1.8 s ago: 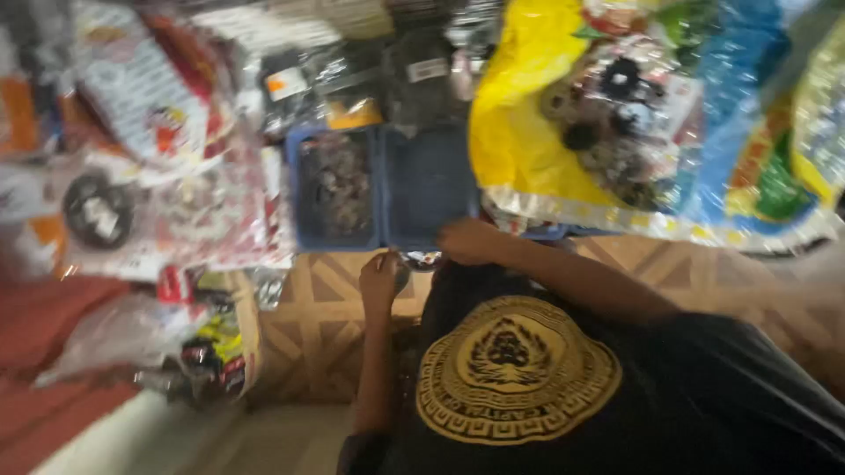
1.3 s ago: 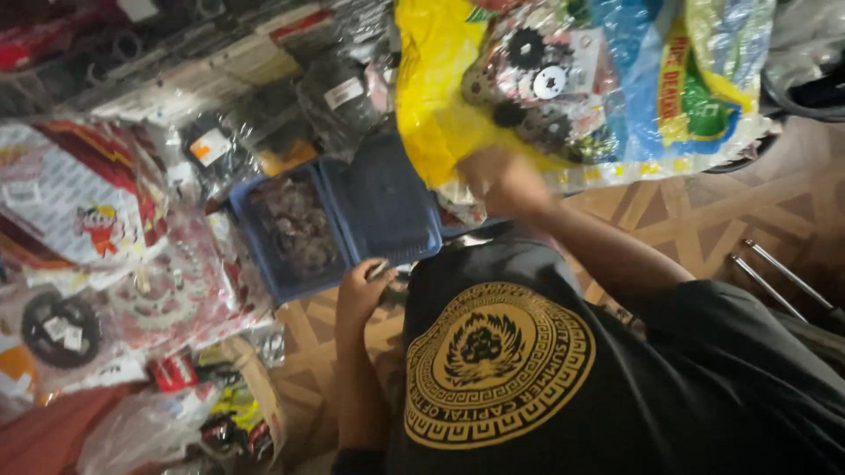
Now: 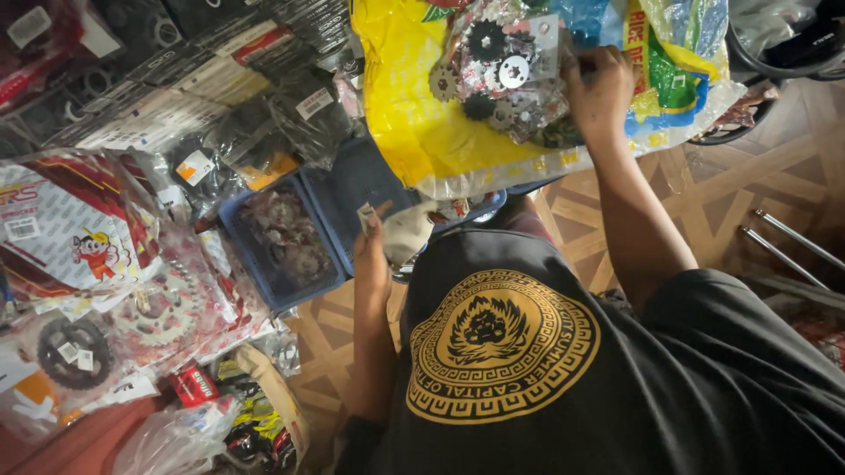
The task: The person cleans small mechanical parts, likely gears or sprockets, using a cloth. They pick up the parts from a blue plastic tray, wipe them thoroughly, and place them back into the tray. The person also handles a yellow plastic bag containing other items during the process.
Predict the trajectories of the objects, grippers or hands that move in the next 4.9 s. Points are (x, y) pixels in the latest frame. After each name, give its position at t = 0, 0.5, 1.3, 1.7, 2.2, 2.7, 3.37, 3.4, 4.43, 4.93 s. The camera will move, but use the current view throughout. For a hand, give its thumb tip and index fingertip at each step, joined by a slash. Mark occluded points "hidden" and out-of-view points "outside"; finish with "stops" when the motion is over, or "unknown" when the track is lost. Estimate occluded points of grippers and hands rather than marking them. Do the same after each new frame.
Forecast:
beige cloth: (399, 232) (409, 194) (343, 229) (376, 178) (402, 184) (395, 155) (440, 172) (429, 169) (425, 179) (424, 188)
glossy black sprocket: (514, 71) (514, 71) (510, 81) (511, 77) (507, 85) (437, 172) (444, 191) (440, 194) hidden hidden
left hand: (372, 220)/(392, 206) (440, 198)/(422, 193) (363, 219)/(344, 219) (372, 187)/(374, 174) (401, 189)/(402, 177) (439, 171)/(388, 152) (451, 224)/(444, 183) (442, 223)/(435, 182) (433, 216)/(433, 177) (431, 233)/(427, 204)
right hand: (571, 65)/(580, 64) (432, 206)/(432, 197) (504, 99)/(509, 58) (508, 102)/(507, 60) (503, 105)/(510, 70) (448, 158)/(435, 173) (462, 141)/(423, 168) (472, 144)/(432, 179) (445, 166)/(413, 182) (439, 168)/(420, 197)

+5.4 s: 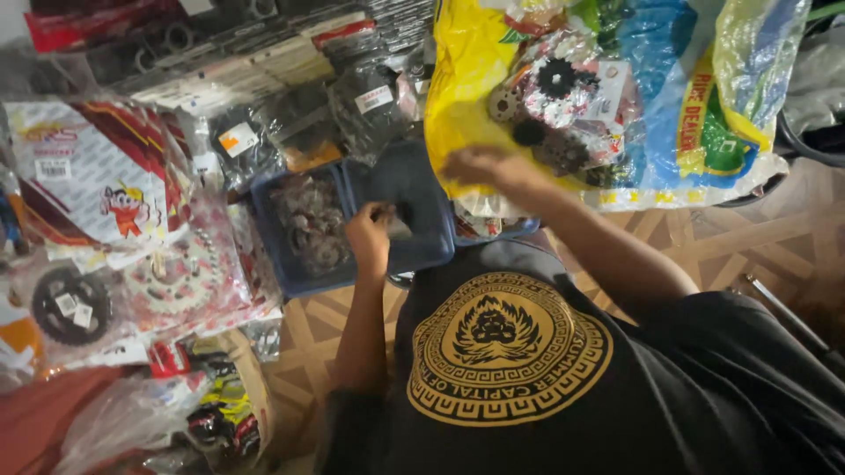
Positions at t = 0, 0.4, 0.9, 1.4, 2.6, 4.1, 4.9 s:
beige cloth: (383, 215) (423, 153) (471, 168) (496, 154) (442, 197) (395, 191) (464, 123)
black sprocket: (556, 78) (564, 68) (507, 150) hidden (459, 197) hidden (395, 183)
left hand: (390, 211)/(385, 205) (381, 170)/(396, 145) (448, 156)/(456, 154) (505, 196)/(501, 163) (448, 187)/(445, 191) (379, 182)/(383, 173) (481, 167)/(473, 129)
right hand: (460, 161)/(448, 155) (541, 97)/(550, 44) (515, 138)/(493, 139) (534, 146)/(487, 154) (459, 209)/(463, 206) (509, 120)/(502, 98) (483, 142)/(450, 132)

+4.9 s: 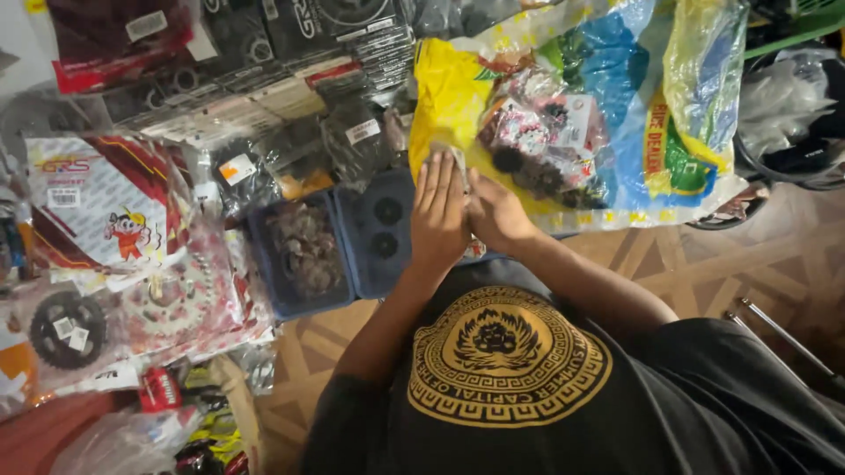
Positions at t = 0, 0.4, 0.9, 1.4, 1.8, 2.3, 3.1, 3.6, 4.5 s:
beige cloth: (452, 158) (474, 190) (474, 228) (452, 217) (470, 205) (476, 225) (463, 223) (486, 254) (471, 232)
silver sprocket: hidden hidden hidden (472, 224) (487, 235) (491, 237) (512, 237) (543, 258) (534, 258)
left hand: (470, 197)/(460, 163) (470, 212)/(470, 184) (462, 240)/(472, 220) (466, 216)/(446, 222) (466, 227)/(475, 207) (462, 249)/(473, 237) (475, 221)/(476, 216) (510, 262)/(506, 246) (501, 230)/(494, 214)
right hand: (470, 174)/(440, 166) (492, 166)/(454, 183) (496, 191)/(459, 216) (479, 227)/(476, 217) (477, 229)/(472, 223) (486, 233)/(486, 231) (499, 239)/(506, 229) (517, 259)/(519, 267) (512, 265)/(517, 252)

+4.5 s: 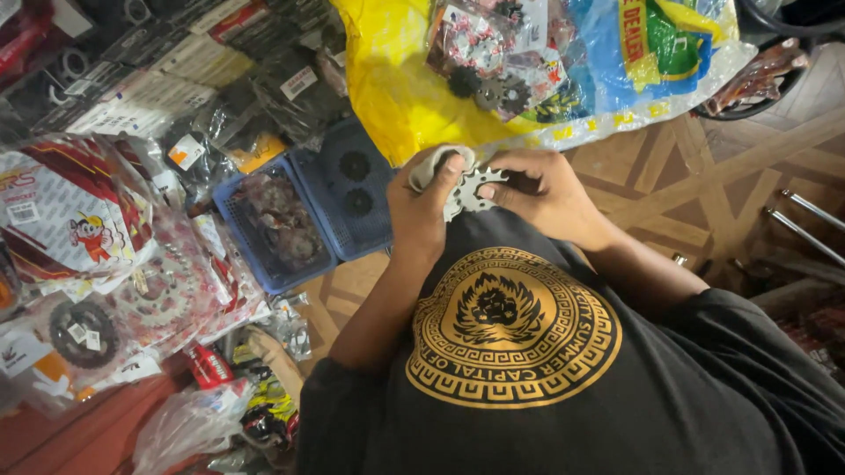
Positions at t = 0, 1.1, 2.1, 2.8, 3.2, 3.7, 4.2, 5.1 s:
beige cloth: (434, 169) (444, 178) (421, 177) (420, 181) (435, 176) (415, 173) (440, 170) (429, 161)
silver sprocket: (477, 189) (478, 200) (462, 195) (463, 195) (461, 197) (458, 192) (466, 189) (455, 182)
left hand: (466, 160)/(458, 144) (471, 171)/(469, 161) (436, 160)/(429, 157) (441, 167)/(425, 161) (457, 160)/(435, 155) (432, 153)/(415, 149) (463, 154)/(446, 142) (450, 141)/(438, 140)
right hand: (486, 197)/(490, 182) (484, 209)/(483, 196) (462, 201)/(469, 203) (456, 206)/(480, 212) (461, 212)/(469, 205) (465, 213)/(476, 206) (468, 211)/(483, 211) (458, 204)/(477, 203)

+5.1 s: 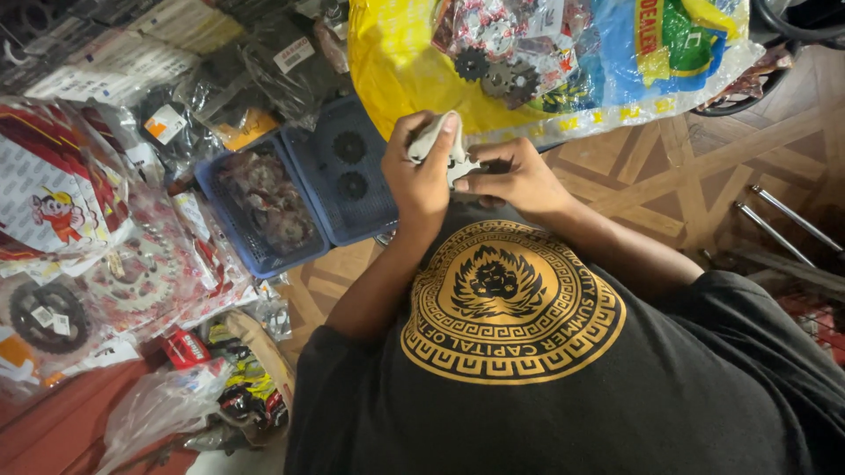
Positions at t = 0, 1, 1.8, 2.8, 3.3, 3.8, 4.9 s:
beige cloth: (433, 139) (356, 159) (411, 120) (405, 175) (407, 146) (405, 146) (499, 179)
silver sprocket: (459, 162) hidden (340, 151) stops
small black sprocket: (471, 63) (466, 59) (430, 123) (404, 156) (407, 130) (425, 136) (503, 135)
left hand: (456, 118)/(443, 117) (364, 161)/(358, 149) (396, 120)/(409, 116) (415, 155)/(412, 151) (431, 156)/(419, 147) (409, 163)/(402, 150) (498, 170)/(486, 158)
right hand: (460, 186)/(479, 186) (467, 95)/(459, 77) (427, 130)/(437, 111) (412, 175)/(417, 138) (429, 148)/(422, 125) (438, 170)/(433, 133) (492, 163)/(505, 147)

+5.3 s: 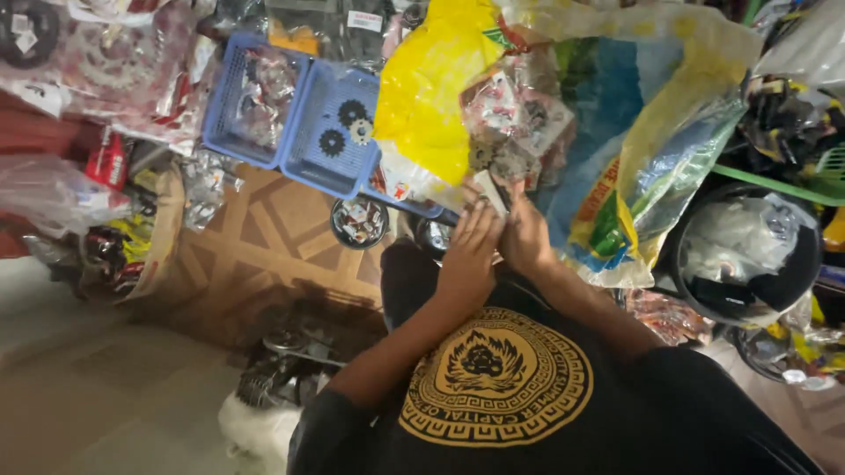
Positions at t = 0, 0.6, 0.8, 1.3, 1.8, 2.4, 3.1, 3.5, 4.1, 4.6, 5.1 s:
beige cloth: (487, 193) (467, 176) (444, 187) (391, 219) (308, 192) hidden hidden hidden (323, 167) (457, 169) (500, 180)
black sprocket: (351, 113) (351, 113) (351, 113) (351, 113) (351, 113) (351, 113) (253, 126) (260, 117) (288, 110) stops
small black sprocket: (490, 210) (486, 189) (469, 184) (412, 206) (324, 186) (302, 165) stops
small silver sprocket: (481, 153) (481, 153) (481, 153) (481, 153) (481, 153) (481, 153) (481, 153) (316, 156) (326, 156) (460, 193) (553, 217)
left hand: (491, 244)/(500, 218) (468, 180)/(477, 165) (455, 169)/(455, 175) (394, 199)/(405, 202) (327, 188)/(313, 190) (290, 172)/(291, 168) (260, 164)/(255, 136) (257, 156)/(249, 121) (327, 179)/(325, 159) (446, 213)/(459, 178) (484, 221)/(511, 197)
right hand: (501, 185)/(477, 180) (481, 180)/(462, 168) (476, 205)/(481, 182) (408, 221)/(405, 195) (378, 204)/(371, 177) (447, 161)/(447, 141) (442, 161)/(445, 142) (394, 185)/(394, 154) (396, 158)/(401, 165) (471, 201)/(460, 193) (521, 197)/(501, 194)

